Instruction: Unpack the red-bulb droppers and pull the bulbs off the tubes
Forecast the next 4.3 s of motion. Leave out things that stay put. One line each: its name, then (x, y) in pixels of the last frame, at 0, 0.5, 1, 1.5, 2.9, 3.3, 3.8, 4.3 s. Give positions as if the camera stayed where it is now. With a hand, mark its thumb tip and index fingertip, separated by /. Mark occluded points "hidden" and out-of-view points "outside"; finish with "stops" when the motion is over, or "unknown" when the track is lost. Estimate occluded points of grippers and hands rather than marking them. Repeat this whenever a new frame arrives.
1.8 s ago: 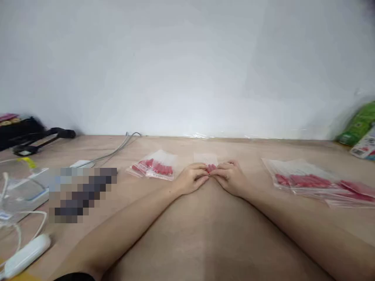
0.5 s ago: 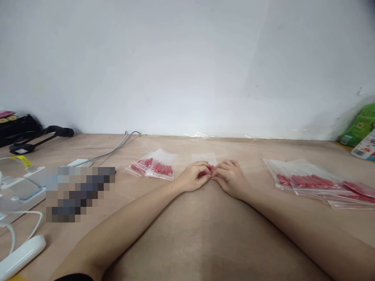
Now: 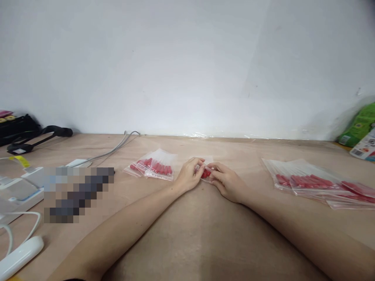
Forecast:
clear zip bag: (206, 169) (208, 177) (206, 175) (205, 173) (204, 174) (205, 173) (199, 168) (195, 165)
bunch of red-bulb droppers: hidden hidden hidden hidden (213, 172) (217, 171) (228, 166) (237, 166)
left hand: (204, 166)/(205, 169) (208, 182)/(212, 171) (206, 180)/(208, 167) (206, 179)/(208, 167) (205, 179)/(206, 168) (206, 178)/(207, 169) (199, 173)/(199, 164) (195, 171)/(192, 164)
right hand: (214, 180)/(211, 185) (226, 173)/(224, 174) (218, 184)/(221, 180) (215, 181)/(215, 172) (215, 183)/(216, 176) (217, 181)/(216, 176) (232, 170)/(233, 169) (242, 177)/(236, 174)

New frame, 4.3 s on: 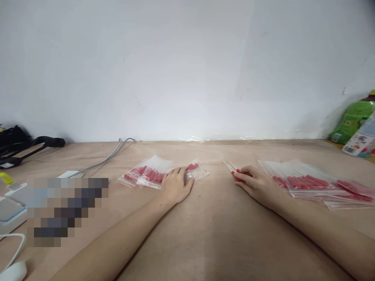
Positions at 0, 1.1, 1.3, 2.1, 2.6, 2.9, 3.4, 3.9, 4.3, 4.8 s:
clear zip bag: (192, 170) (192, 170) (194, 172) (193, 172) (191, 172) (191, 172) (196, 177) (198, 202) (197, 202) (194, 203)
pair of red-bulb droppers: (189, 168) (187, 167) (187, 166) (187, 166) (187, 167) (187, 167) (190, 169) (191, 188) (195, 192) (196, 196)
left hand: (192, 177)/(188, 170) (191, 175)/(189, 167) (192, 177)/(192, 169) (192, 178)/(192, 171) (192, 178)/(192, 172) (192, 178)/(192, 171) (195, 184)/(195, 172) (191, 194)/(195, 178) (192, 202)/(196, 178) (194, 214)/(200, 182)
right hand: (239, 181)/(233, 178) (231, 181)/(231, 180) (232, 182)/(229, 177) (244, 175)/(237, 171) (247, 174)/(240, 171) (245, 176)/(241, 175) (243, 172)/(239, 167) (205, 187)/(204, 185) (200, 195)/(201, 192) (202, 198)/(203, 197)

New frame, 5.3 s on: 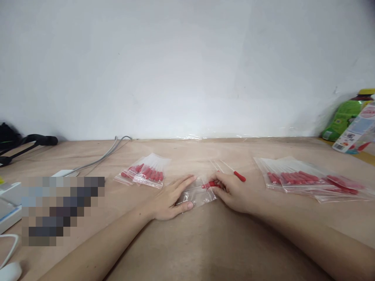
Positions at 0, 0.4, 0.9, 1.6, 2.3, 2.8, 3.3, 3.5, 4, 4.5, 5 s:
clear zip bag: (196, 194) (192, 182) (189, 178) (179, 169) (166, 171) stops
clear zip bag: (152, 172) (152, 172) (152, 172) (152, 172) (172, 167) (189, 163) (169, 171) (184, 170) (197, 175) stops
pair of red-bulb droppers: (204, 187) (253, 153) (242, 173) (236, 175) stops
left hand: (191, 205)/(196, 178) (193, 192)/(190, 178) (189, 190)/(196, 178) (187, 170)/(186, 164) unknown
right hand: (213, 188)/(210, 188) (258, 160)/(259, 154) (247, 171)/(246, 172) (241, 184)/(242, 176) (238, 185)/(240, 173) (239, 182)/(240, 172) (239, 183)/(239, 171) (227, 187)/(223, 182) (209, 183)/(210, 186) (208, 184)/(206, 188) (205, 181)/(205, 186)

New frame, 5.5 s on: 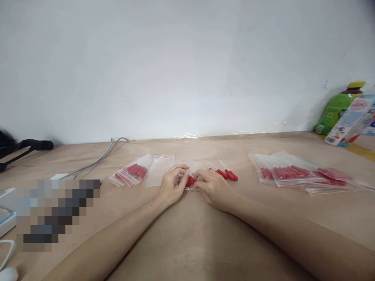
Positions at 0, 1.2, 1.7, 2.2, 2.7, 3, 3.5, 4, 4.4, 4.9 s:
clear zip bag: (189, 177) (200, 202) (198, 201) (197, 203) (197, 201) stops
bunch of red-bulb droppers: hidden hidden hidden hidden (207, 201) (209, 197) (214, 190) (246, 149) (240, 168) (232, 172)
left hand: (188, 175)/(189, 178) (193, 211)/(198, 195) (193, 210)/(196, 194) (192, 207)/(196, 195) (191, 203)/(195, 194) (191, 203)/(195, 194) (189, 201)/(192, 193) (189, 200)/(193, 196) stops
right hand: (198, 185)/(196, 189) (215, 207)/(208, 195) (212, 208)/(207, 200) (210, 217)/(207, 208) (212, 214)/(204, 206) (213, 205)/(204, 202) (218, 191)/(216, 188) (250, 153)/(249, 148) (239, 172)/(239, 168) (234, 170)/(234, 173)

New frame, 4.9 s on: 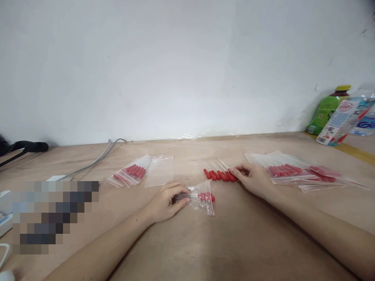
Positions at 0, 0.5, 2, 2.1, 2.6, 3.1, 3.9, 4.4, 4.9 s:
clear zip bag: (197, 197) (197, 197) (189, 205) (189, 206) (172, 174) (162, 169) stops
clear zip bag of droppers: (135, 170) (135, 170) (135, 170) (135, 170) (135, 170) (138, 168) (133, 155) (180, 180) (187, 179)
pair of red-bulb droppers: (202, 197) (202, 197) (236, 170) (235, 170) (233, 169) (235, 170) (232, 169) (236, 169) (236, 169)
left hand: (189, 199)/(192, 195) (189, 200)/(192, 194) (181, 189)/(183, 188) (182, 189)/(182, 186) (163, 169)/(166, 165) (142, 163)/(137, 161) (130, 153)/(125, 148) (179, 177)/(176, 177) (180, 197)/(185, 194)
right hand: (232, 169)/(231, 172) (220, 190)/(220, 191) (241, 176)/(234, 172) (240, 176)/(233, 173) (240, 176)/(234, 173) (241, 171)/(241, 168) (237, 177)/(234, 174) (194, 193)/(191, 190) (197, 185)/(197, 188)

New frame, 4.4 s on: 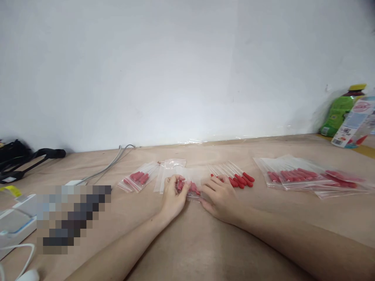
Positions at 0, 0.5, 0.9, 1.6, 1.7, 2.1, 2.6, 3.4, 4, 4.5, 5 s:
clear zip bag of droppers: (189, 185) (196, 183) (196, 184) (197, 184) (197, 184) (196, 184) (188, 195) (210, 218) (207, 215) stops
bunch of red-bulb droppers: hidden hidden hidden hidden hidden hidden hidden (208, 208) (209, 210) (212, 212) (218, 211)
left hand: (188, 181)/(184, 181) (190, 201)/(194, 198) (184, 201)/(195, 199) (189, 195)/(192, 197) (189, 196)/(192, 198) (191, 195)/(195, 196) (175, 178)/(176, 170) (209, 234)/(215, 200) (208, 233)/(210, 196) (209, 234)/(211, 198) (208, 232)/(212, 199)
right hand: (203, 198)/(200, 194) (205, 189)/(205, 193) (206, 188)/(205, 191) (203, 193)/(201, 198) (202, 192)/(200, 196) (199, 193)/(198, 196) (207, 201)/(205, 205) (227, 209)/(222, 210) (226, 230)/(219, 209) (223, 223)/(219, 218) (226, 220)/(217, 216)

